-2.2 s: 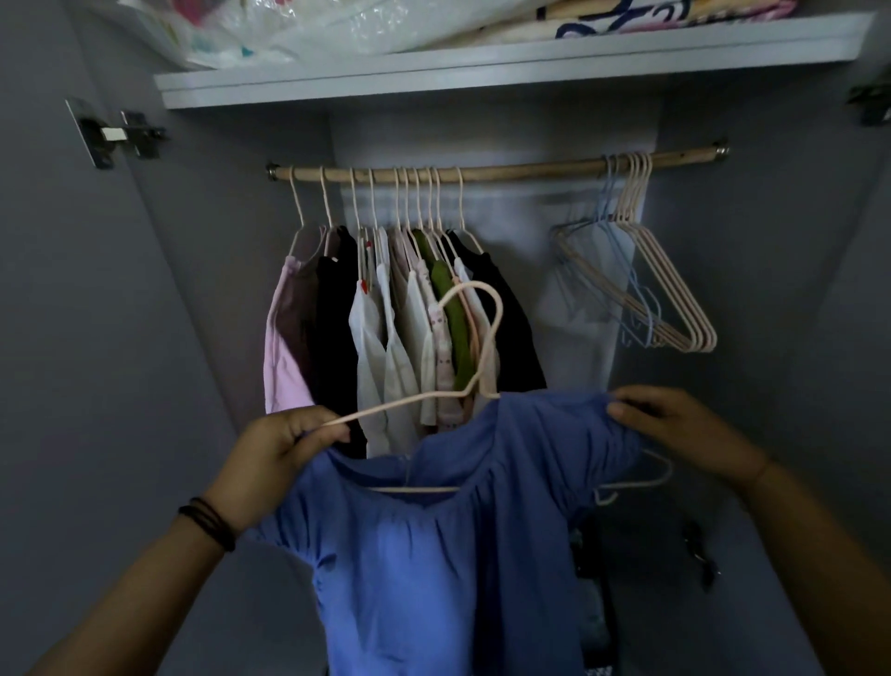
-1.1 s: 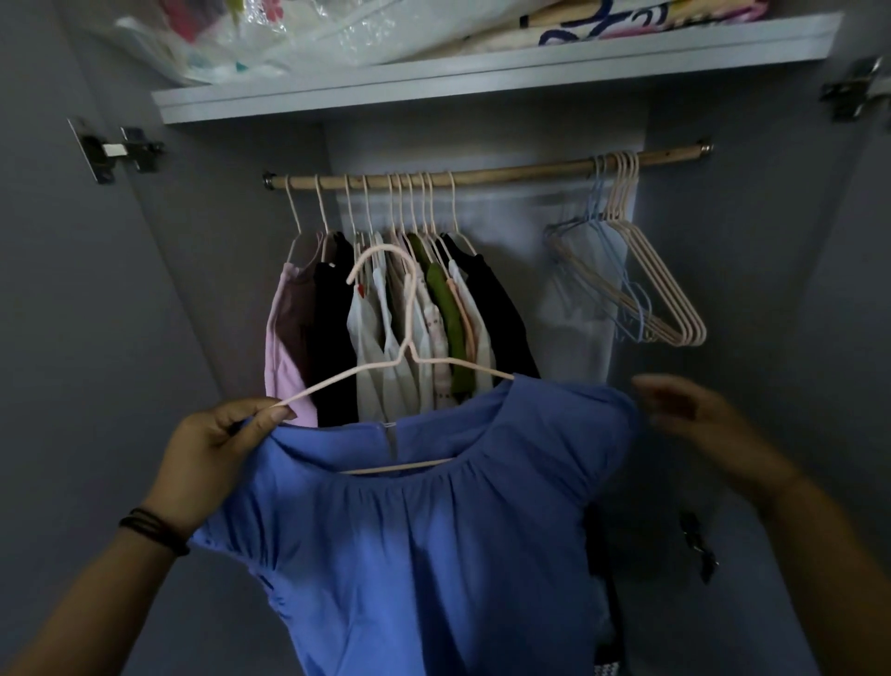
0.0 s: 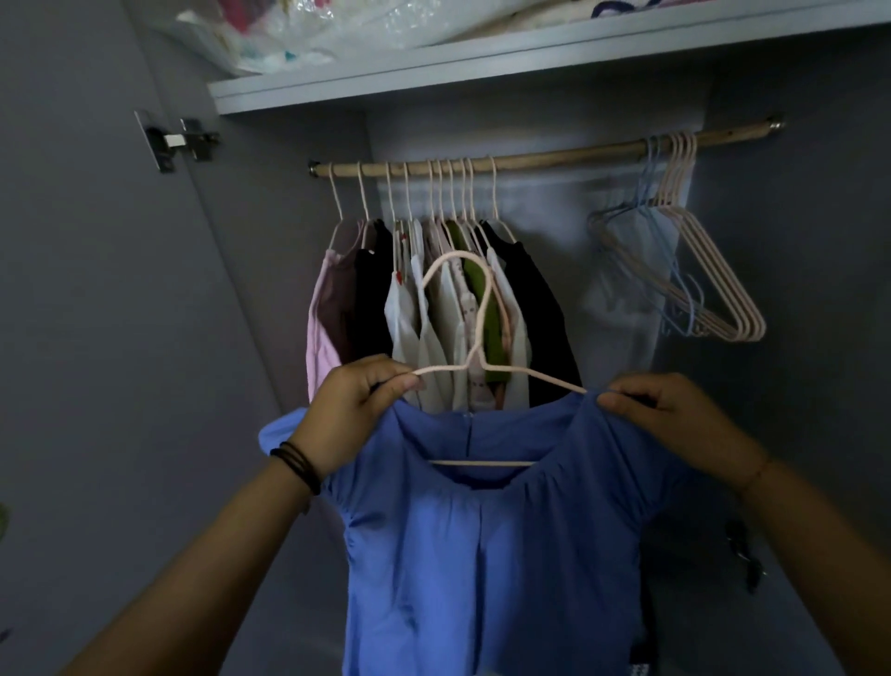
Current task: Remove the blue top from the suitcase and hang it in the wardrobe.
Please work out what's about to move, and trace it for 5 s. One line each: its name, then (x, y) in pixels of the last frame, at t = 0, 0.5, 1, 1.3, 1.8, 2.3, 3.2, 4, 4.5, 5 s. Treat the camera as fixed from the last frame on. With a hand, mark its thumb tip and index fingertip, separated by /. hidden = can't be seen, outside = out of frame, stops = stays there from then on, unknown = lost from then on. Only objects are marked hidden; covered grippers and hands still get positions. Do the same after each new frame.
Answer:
blue short-sleeved top: (487, 544) (500, 539) (547, 512) (564, 515) (560, 534) (550, 543) outside (774, 634) outside outside
pale pink clothes hanger: (476, 372) (477, 366) (529, 351) (538, 353) (538, 372) (513, 378) (716, 466) (711, 371) (788, 396) (780, 395)
left hand: (413, 377)/(422, 380) (416, 375)/(423, 384) (327, 428)/(362, 447) (337, 414)/(367, 436) (319, 403)/(341, 424) (448, 387)/(443, 410) (605, 416)/(615, 415) (843, 452)/(856, 478) outside outside
right hand: (592, 391)/(593, 412) (553, 376)/(540, 378) (594, 349)/(588, 379) (603, 355)/(598, 379) (617, 375)/(605, 394) (586, 377)/(578, 397) outside (863, 515)/(833, 535) outside outside

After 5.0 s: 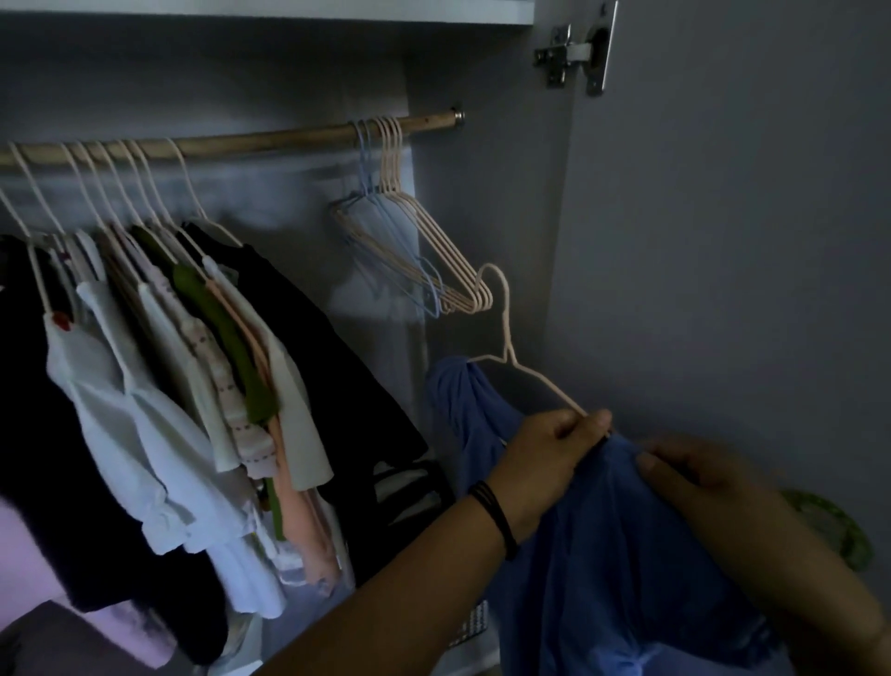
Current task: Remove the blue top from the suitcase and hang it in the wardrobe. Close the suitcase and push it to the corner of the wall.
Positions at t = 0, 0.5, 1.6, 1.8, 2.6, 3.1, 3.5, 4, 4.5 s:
blue short-sleeved top: (592, 557) (467, 443) (365, 411) (377, 445) (377, 445) hidden hidden hidden hidden
pale pink clothes hanger: (510, 367) (371, 247) (233, 208) (234, 212) hidden hidden hidden hidden hidden
left hand: (609, 409)/(620, 438) (437, 285)/(448, 311) (294, 248)/(299, 255) (269, 274)/(262, 265) unknown
right hand: (630, 452)/(630, 479) (466, 329)/(470, 373) (310, 260)/(318, 279) (309, 270)/(318, 246) outside unknown

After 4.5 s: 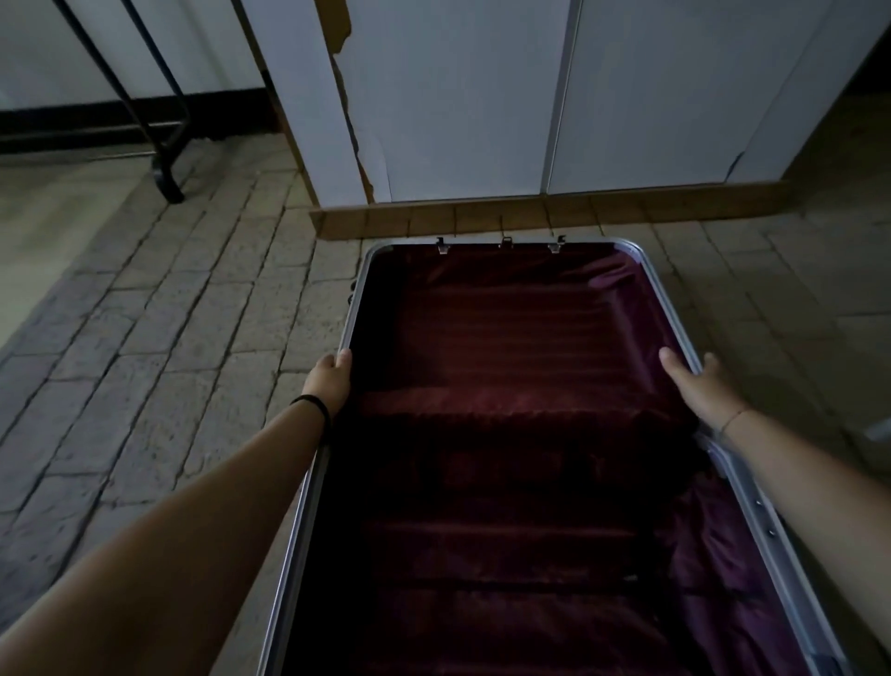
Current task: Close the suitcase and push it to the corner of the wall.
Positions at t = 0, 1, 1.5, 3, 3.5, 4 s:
yellow smiley-face suitcase: (515, 467) (520, 406) (527, 381) hidden hidden hidden
left hand: (347, 347)/(343, 361) (336, 313)/(338, 337) (315, 248)/(354, 271) unknown
right hand: (664, 347)/(707, 350) (684, 294)/(657, 306) (757, 287)/(710, 296) unknown

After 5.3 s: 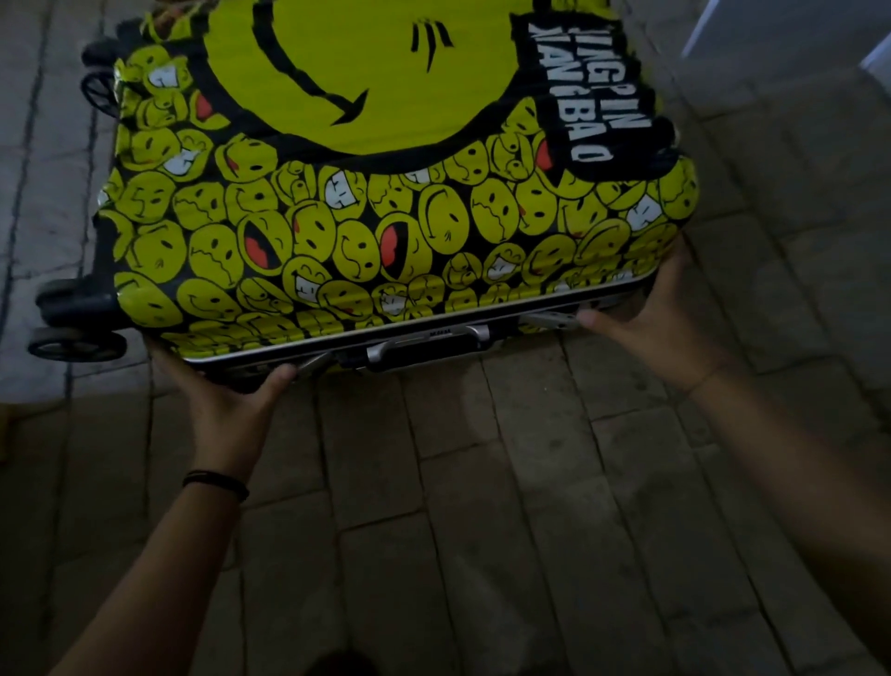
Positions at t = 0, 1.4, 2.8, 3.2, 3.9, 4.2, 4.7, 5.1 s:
yellow smiley-face suitcase: (390, 188) (414, 189) (396, 183) (388, 162) (367, 96) outside hidden hidden
left hand: (289, 360)/(162, 333) (293, 356)/(162, 331) (593, 256)/(543, 134) (588, 248)/(542, 126) (623, 131)/outside unknown
right hand: (581, 313)/(663, 225) (568, 297)/(661, 228) (654, 250)/(600, 242) (644, 249)/(598, 250) (643, 176)/(572, 194) outside/(560, 44) unknown

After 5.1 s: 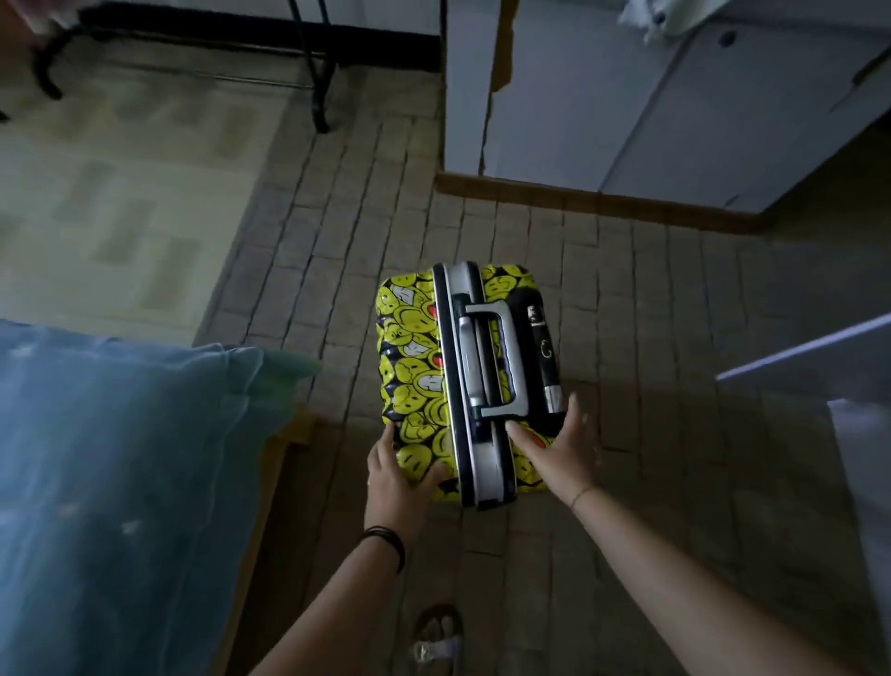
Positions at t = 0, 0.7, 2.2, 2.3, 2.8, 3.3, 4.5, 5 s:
yellow smiley-face suitcase: (466, 381) (427, 381) outside outside outside outside hidden hidden
left hand: (443, 465)/(391, 423) (402, 371)/(357, 339) outside outside outside outside unknown
right hand: (508, 420)/(569, 392) (450, 404)/(472, 338) (424, 628)/(391, 515) outside/(364, 572) outside outside unknown

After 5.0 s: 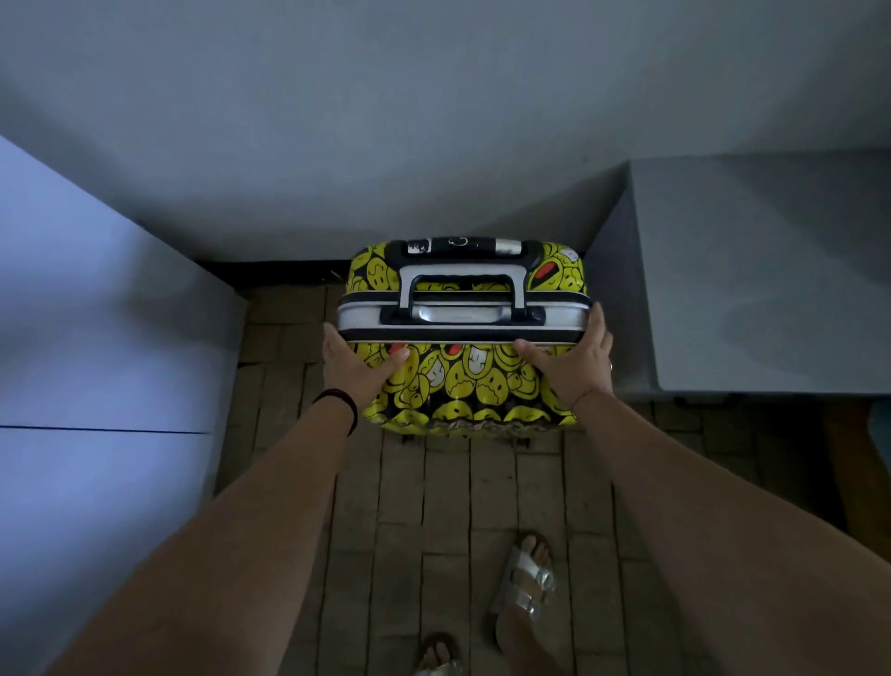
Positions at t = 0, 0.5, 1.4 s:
yellow smiley-face suitcase: (464, 334) (475, 249) (513, 225)
left hand: (404, 350)/(324, 322) (423, 264)/(343, 248) (470, 244)/(389, 225)
right hand: (515, 341)/(596, 302) (526, 250)/(601, 218) (589, 241)/(614, 255)

